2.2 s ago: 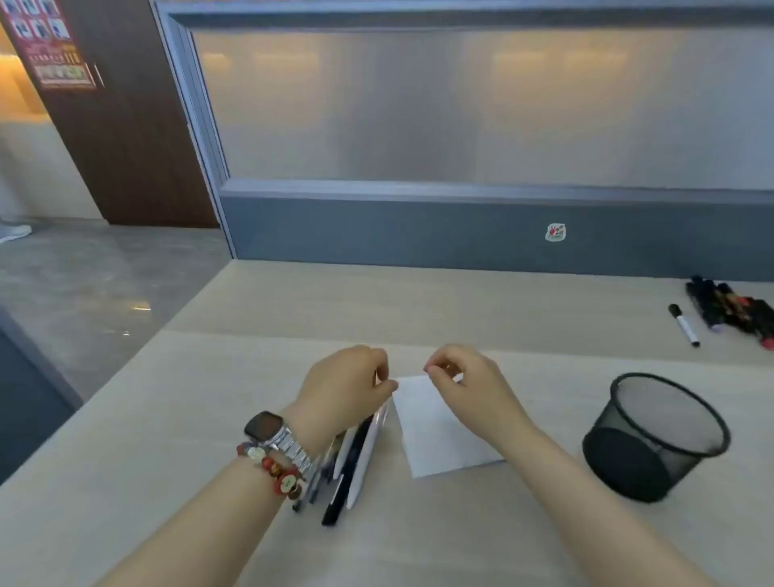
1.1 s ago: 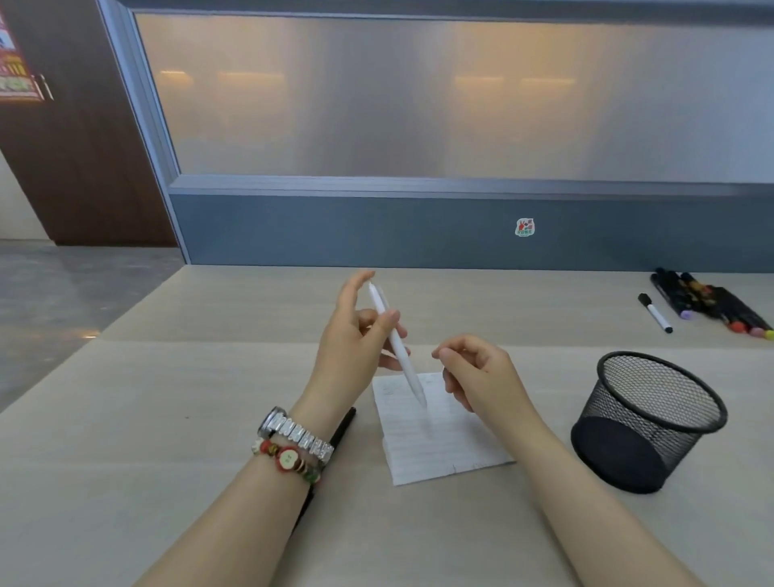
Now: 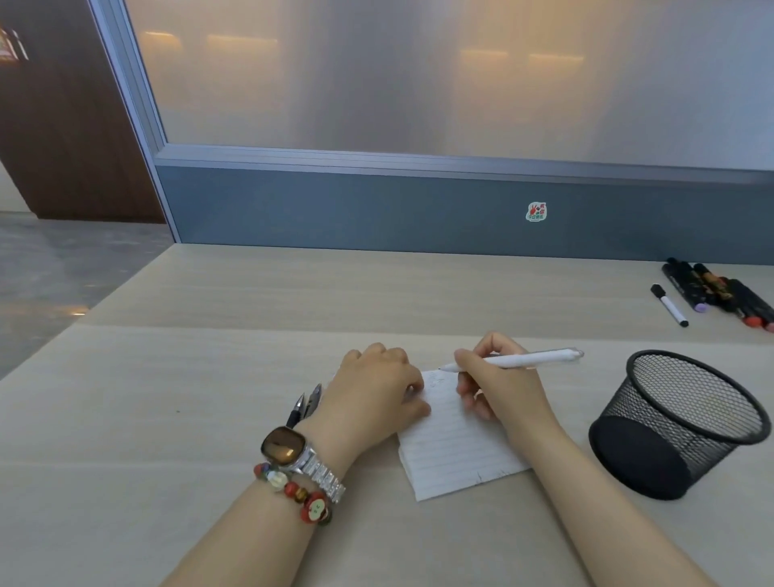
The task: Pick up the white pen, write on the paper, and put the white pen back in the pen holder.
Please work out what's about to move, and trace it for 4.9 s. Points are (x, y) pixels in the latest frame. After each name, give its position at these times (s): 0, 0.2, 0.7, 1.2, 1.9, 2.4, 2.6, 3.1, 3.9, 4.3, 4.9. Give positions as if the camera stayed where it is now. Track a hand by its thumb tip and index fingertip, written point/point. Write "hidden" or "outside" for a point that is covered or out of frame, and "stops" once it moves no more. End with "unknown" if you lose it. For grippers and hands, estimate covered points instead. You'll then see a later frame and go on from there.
white pen: (514, 361) (508, 361) (506, 365) (507, 367) (519, 355) (509, 337) (502, 344) (503, 354) (479, 343) (478, 353) outside
left hand: (431, 395)/(421, 385) (441, 405)/(426, 391) (427, 386)/(424, 384) (429, 387)/(423, 387) (448, 387)/(436, 368) (455, 377)/(452, 379) (482, 392)/(468, 387) (468, 374)/(457, 373) (438, 358)/(434, 353) (456, 371)/(450, 370) (702, 458)/(627, 343)
right hand: (458, 354)/(480, 364) (466, 368)/(491, 374) (467, 373)/(488, 378) (469, 374)/(490, 379) (473, 356)/(500, 368) (522, 300)/(473, 330) (513, 308)/(488, 311) (589, 315)/(530, 343) (531, 296)/(494, 325) (488, 332)/(503, 349) outside

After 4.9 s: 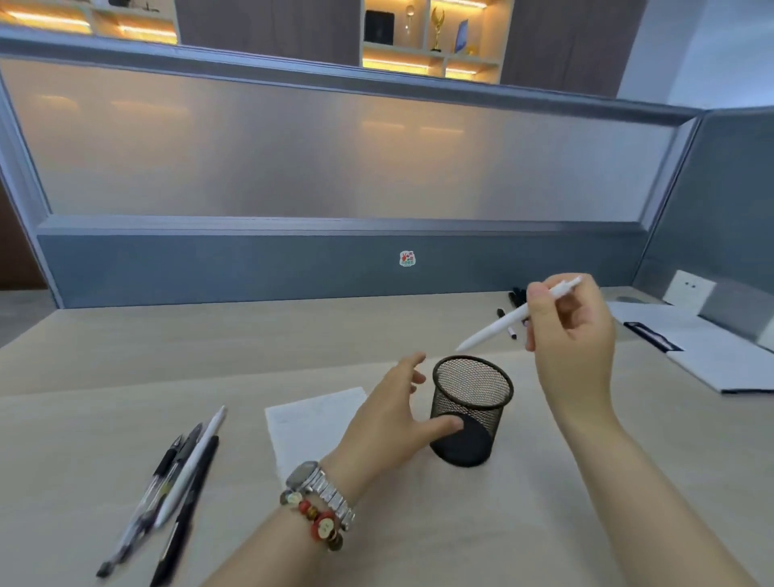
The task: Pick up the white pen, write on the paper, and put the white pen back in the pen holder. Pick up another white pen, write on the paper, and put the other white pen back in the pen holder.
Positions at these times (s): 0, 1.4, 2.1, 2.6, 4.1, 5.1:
white pen: (518, 315) (492, 405) stops
white pen: (191, 466) hidden (234, 420) (300, 375) (377, 366) (376, 378)
left hand: (465, 423)/(430, 352) (230, 409)/(231, 409) (230, 422)/(213, 424) (292, 381)/(289, 392) (286, 405)/(286, 409) (299, 428)/(313, 414)
right hand: (535, 282)/(538, 300) (282, 404)/(270, 414) (244, 413)/(232, 424) (308, 346)/(292, 363) (352, 358)/(370, 369) (346, 390)/(359, 390)

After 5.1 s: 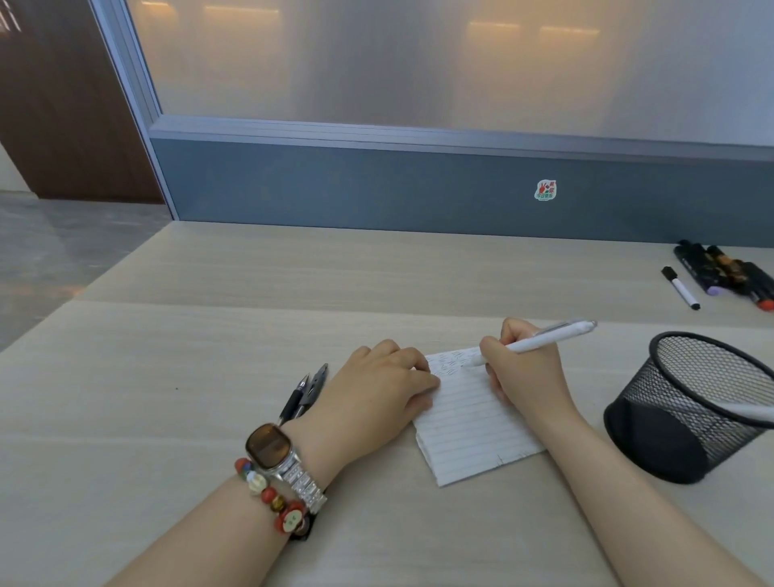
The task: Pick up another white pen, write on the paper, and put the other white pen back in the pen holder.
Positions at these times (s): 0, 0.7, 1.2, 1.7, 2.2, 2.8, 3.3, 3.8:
white pen: (532, 343) (531, 347) (542, 343) (540, 344) (533, 341) (477, 340) (473, 346) (489, 333)
left hand: (434, 389)/(446, 372) (434, 388)/(445, 376) (434, 388)/(445, 374) (434, 389)/(445, 375) (446, 374)/(441, 341) (443, 361)/(442, 361) (440, 367)/(435, 366) (465, 356)/(464, 339)
right hand: (488, 350)/(510, 354) (490, 353)/(514, 355) (497, 350)/(521, 354) (499, 350)/(521, 353) (478, 336)/(510, 350) (543, 291)/(481, 331) (543, 295)/(489, 333) (494, 311)/(498, 324)

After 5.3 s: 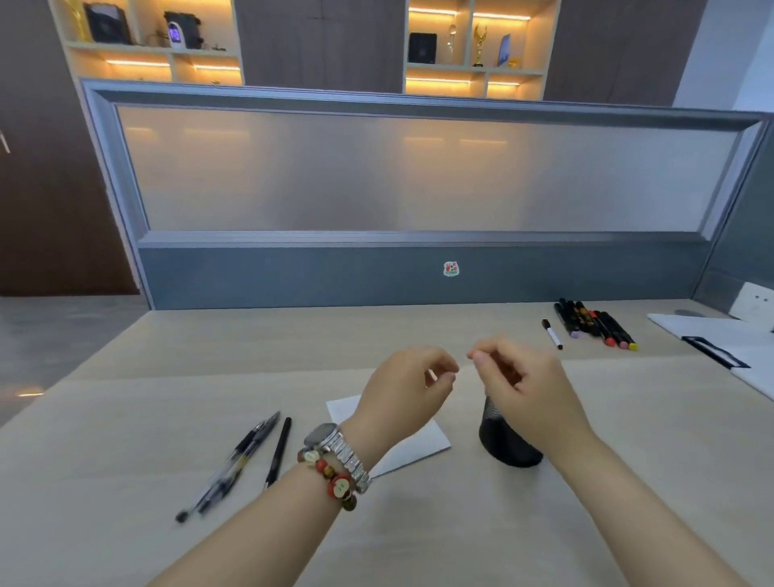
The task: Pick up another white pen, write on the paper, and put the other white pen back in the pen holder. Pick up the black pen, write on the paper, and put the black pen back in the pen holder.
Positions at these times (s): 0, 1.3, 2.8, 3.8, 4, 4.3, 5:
black pen: (278, 453) (321, 387) (356, 372) (413, 376) (412, 376) (414, 376) (422, 368)
left hand: (450, 371)/(460, 370) (306, 387)/(312, 397) (367, 408)/(359, 379) (358, 419)/(356, 398) (359, 420)/(357, 398) (358, 419)/(357, 395) (336, 392)/(341, 395)
right hand: (477, 354)/(468, 364) (350, 380)/(350, 384) (362, 374)/(367, 387) (412, 387)/(423, 390) (411, 389)/(422, 391) (413, 387)/(424, 390) (422, 375)/(431, 380)

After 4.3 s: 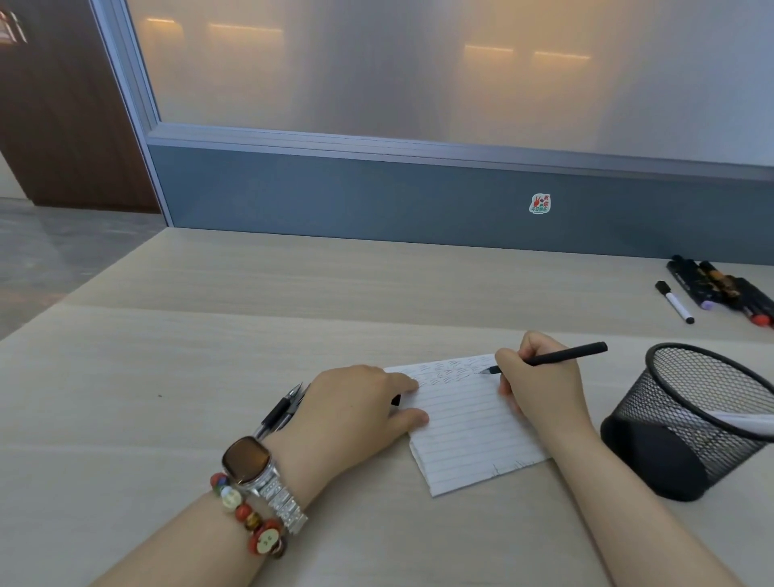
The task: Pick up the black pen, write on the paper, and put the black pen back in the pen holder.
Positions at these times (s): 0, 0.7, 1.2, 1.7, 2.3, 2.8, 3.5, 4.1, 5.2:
black pen: (544, 358) (575, 351) (540, 355) (493, 356) (466, 368) (454, 351) outside (748, 399) hidden
left hand: (432, 399)/(427, 363) (409, 363)/(415, 367) (432, 365)/(446, 359) (435, 368)/(444, 363) (434, 381)/(435, 374) (434, 370)/(433, 364) outside (733, 370)/(738, 361) (251, 406)/(256, 395)
right hand: (505, 360)/(526, 369) (524, 346)/(546, 358) (481, 341)/(510, 361) (437, 355)/(450, 369) (466, 340)/(486, 387) (498, 313)/(493, 320) outside outside/(773, 361) (296, 434)/(265, 424)

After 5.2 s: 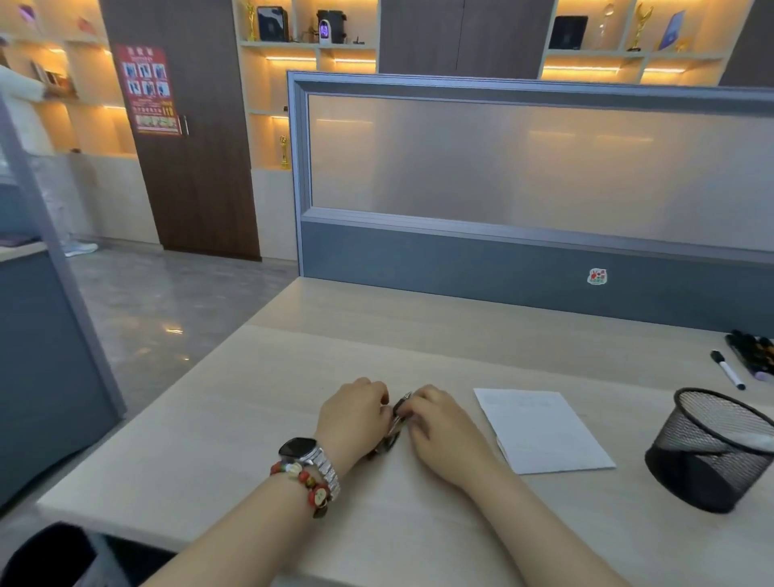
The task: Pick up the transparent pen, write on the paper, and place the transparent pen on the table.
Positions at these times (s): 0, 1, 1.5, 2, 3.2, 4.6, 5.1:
transparent pen with black grip: (394, 421) (516, 403) (608, 407) (609, 413) (615, 420) (603, 393) (586, 380)
left hand: (386, 400)/(385, 395) (508, 375)/(504, 388) (532, 409)/(531, 396) (538, 415)/(518, 400) (538, 413)/(534, 399) (537, 414)/(532, 401) (517, 393)/(513, 383)
right hand: (418, 420)/(395, 412) (502, 399)/(499, 385) (588, 393)/(584, 382) (582, 405)/(580, 400) (587, 413)/(592, 418) (584, 399)/(593, 381) (583, 401)/(573, 392)

